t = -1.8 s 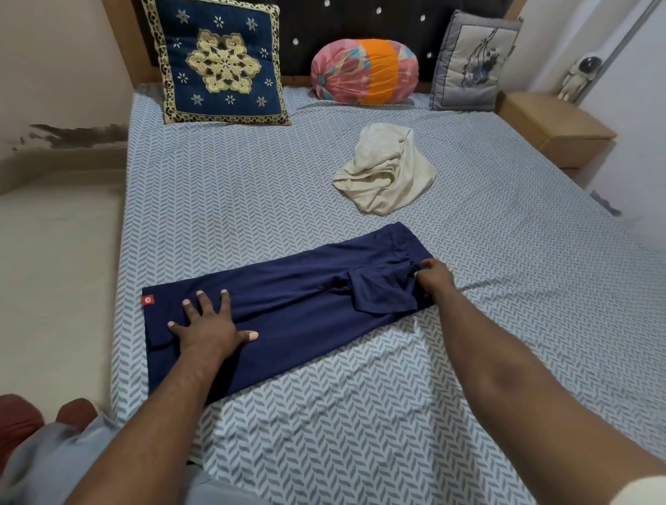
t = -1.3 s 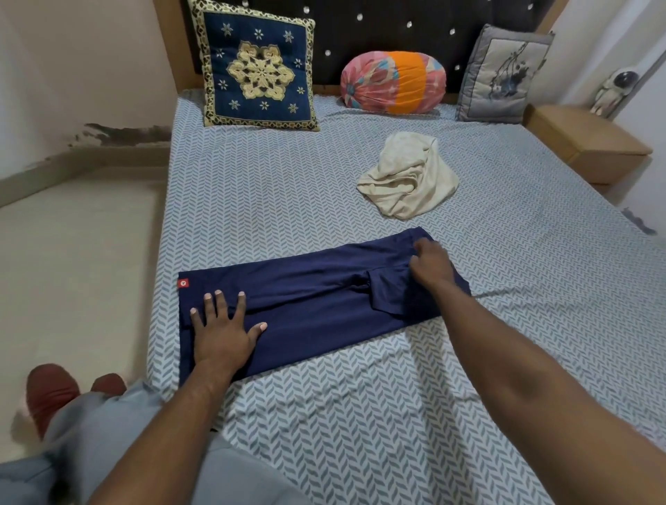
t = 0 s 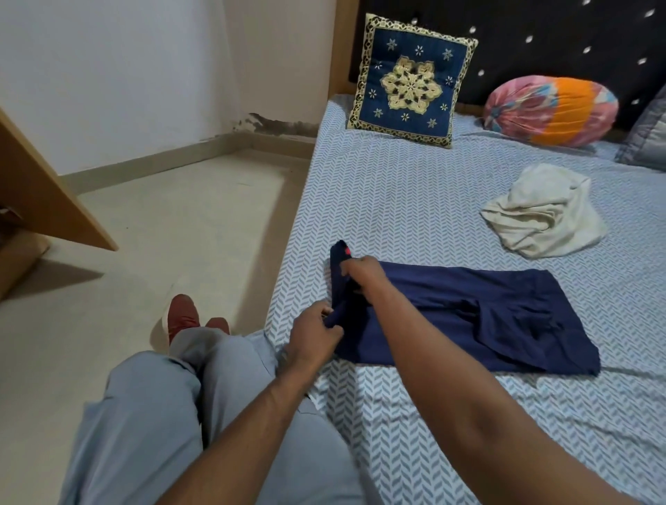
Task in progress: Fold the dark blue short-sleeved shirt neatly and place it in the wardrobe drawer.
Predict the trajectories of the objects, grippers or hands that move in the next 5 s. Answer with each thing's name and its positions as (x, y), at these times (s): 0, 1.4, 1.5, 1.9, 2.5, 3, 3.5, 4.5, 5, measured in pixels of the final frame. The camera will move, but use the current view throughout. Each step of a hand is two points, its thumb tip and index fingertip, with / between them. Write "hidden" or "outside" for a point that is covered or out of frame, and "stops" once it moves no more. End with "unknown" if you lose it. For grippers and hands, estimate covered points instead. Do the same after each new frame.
dark blue short-sleeved shirt: (458, 315) (466, 312) (464, 310) (466, 314) (389, 318) (402, 323) (429, 325) (431, 327) (440, 326)
left hand: (336, 330)/(333, 320) (355, 346)/(347, 328) (356, 335)/(333, 317) (360, 334)/(346, 329) (248, 328)/(245, 313) (362, 349)/(347, 305) (386, 366)/(384, 326) (390, 384)/(387, 338) (397, 358)/(395, 354)
right hand: (342, 270)/(348, 270) (369, 271)/(366, 257) (369, 266)/(378, 249) (343, 292)/(342, 259) (256, 272)/(260, 268) (411, 298)/(411, 266) (477, 311)/(467, 289) (495, 362)/(502, 331) (439, 394)/(434, 385)

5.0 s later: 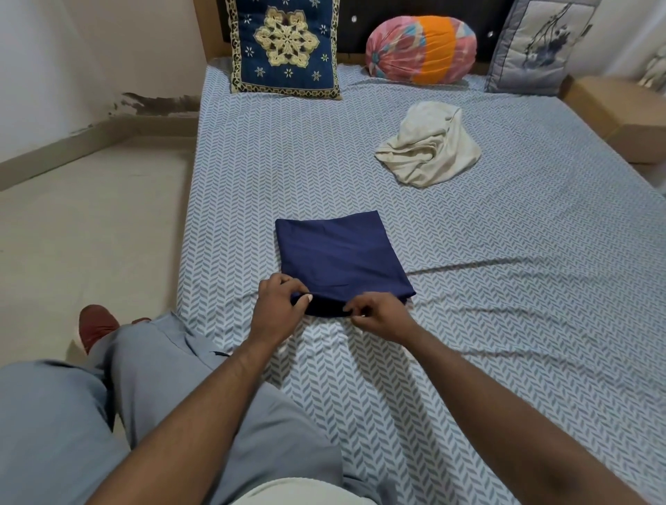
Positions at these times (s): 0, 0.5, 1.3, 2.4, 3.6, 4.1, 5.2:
dark blue short-sleeved shirt: (341, 260) (339, 263) (337, 267) (268, 266) (275, 245) (317, 324) (309, 305)
left hand: (308, 298)/(306, 295) (298, 315)/(300, 310) (294, 286)/(281, 257) (304, 302)/(282, 271) (223, 247)/(233, 242) (244, 281)/(254, 280) (267, 350)/(255, 344)
right hand: (352, 319)/(347, 313) (369, 306)/(371, 312) (402, 281)/(405, 282) (362, 266)/(341, 248) (347, 214)/(339, 204) (376, 252)/(379, 247) (366, 343)/(378, 341)

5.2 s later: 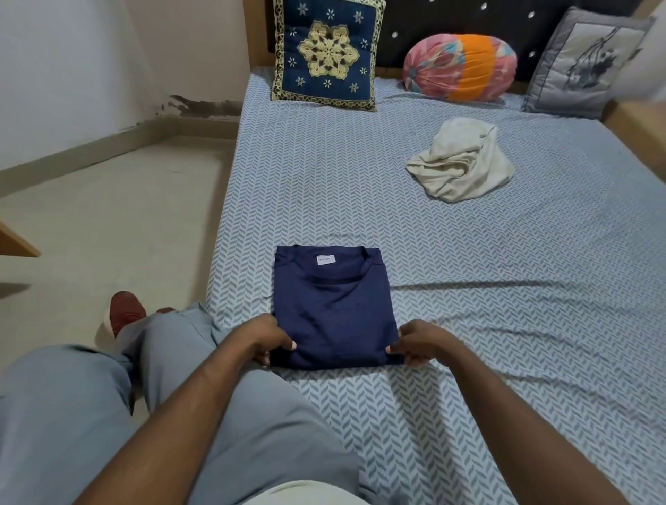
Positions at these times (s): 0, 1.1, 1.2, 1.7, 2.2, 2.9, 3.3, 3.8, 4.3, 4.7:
dark blue short-sleeved shirt: (333, 309) (324, 308) (323, 308) (323, 303) (321, 300) (326, 308) (326, 305) (327, 306) (318, 293) (213, 238)
left hand: (289, 349)/(278, 342) (302, 292)/(286, 258) (302, 284)/(285, 250) (300, 277)/(289, 236) (316, 364)/(306, 342) (291, 313)/(280, 307) (291, 300)/(287, 264) (306, 301)/(297, 258) (286, 299)/(281, 242) (197, 247)/(192, 198)
right hand: (387, 352)/(399, 352) (366, 288)/(372, 272) (366, 279)/(371, 262) (368, 269)/(371, 254) (333, 320)/(343, 310) (365, 314)/(367, 312) (364, 298)/(382, 272) (366, 307)/(366, 267) (364, 288)/(361, 245) (283, 240)/(282, 199)

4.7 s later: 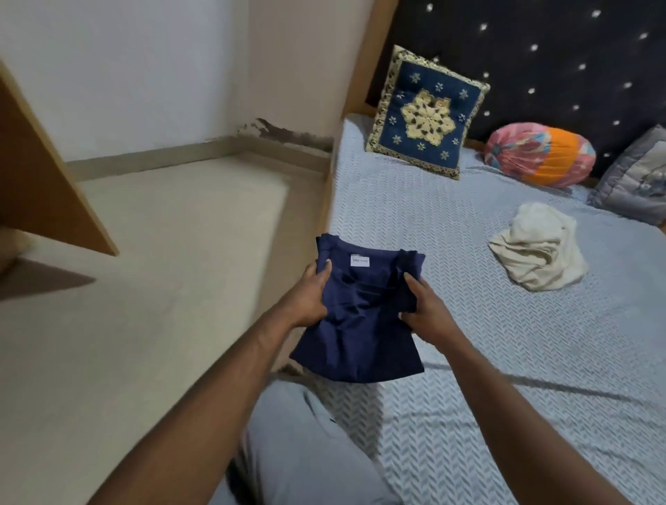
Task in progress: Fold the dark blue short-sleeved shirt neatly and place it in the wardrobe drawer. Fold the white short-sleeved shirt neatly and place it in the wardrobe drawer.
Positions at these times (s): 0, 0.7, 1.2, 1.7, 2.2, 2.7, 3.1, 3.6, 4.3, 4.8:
dark blue short-sleeved shirt: (361, 312) (123, 171) outside outside outside outside outside outside outside hidden
left hand: (325, 308)/(326, 256) outside unknown
right hand: (406, 316)/(407, 273) (198, 77)/outside outside unknown

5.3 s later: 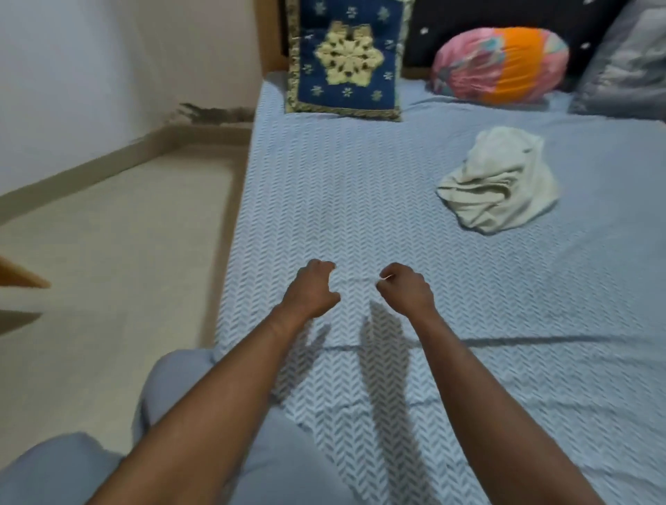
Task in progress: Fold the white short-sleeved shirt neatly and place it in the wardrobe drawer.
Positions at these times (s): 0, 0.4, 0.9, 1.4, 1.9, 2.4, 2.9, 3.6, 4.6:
white short-sleeved shirt: (499, 181) (499, 181) (500, 185) (422, 247) (398, 268) (309, 282) (359, 242) (377, 271) (390, 207)
left hand: (340, 295)/(330, 262) (388, 317)/(377, 269) (382, 316)/(377, 261) (332, 281)/(315, 270) (298, 279)/(300, 279) (170, 278)/(171, 263) (347, 153)/(368, 160) (352, 351)/(355, 338) (332, 166)/(334, 162)
right hand: (380, 283)/(382, 273) (468, 254)/(475, 233) (447, 232)/(448, 231) (346, 339)/(336, 337) (340, 376)/(353, 354) (248, 357)/(246, 345) (403, 281)/(387, 278) (383, 329)/(394, 290) (489, 186)/(503, 189)

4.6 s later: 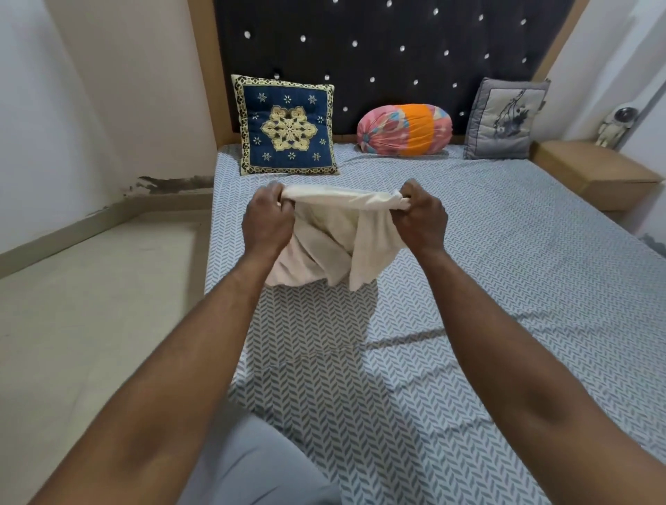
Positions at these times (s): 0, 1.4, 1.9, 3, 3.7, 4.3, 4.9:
white short-sleeved shirt: (335, 235) (333, 321) (324, 324) (330, 274) (325, 286) (327, 286) (355, 309)
left hand: (284, 199)/(285, 197) (264, 387)/(253, 371) (235, 362)/(229, 367) (248, 323)/(240, 318) (219, 340)/(215, 333) (235, 332)/(244, 306) (266, 203)/(295, 209)
right hand: (394, 201)/(403, 202) (424, 374)/(437, 328) (396, 361)/(399, 346) (403, 340)/(413, 313) (398, 347)/(407, 339) (393, 322)/(404, 315) (414, 197)/(400, 206)

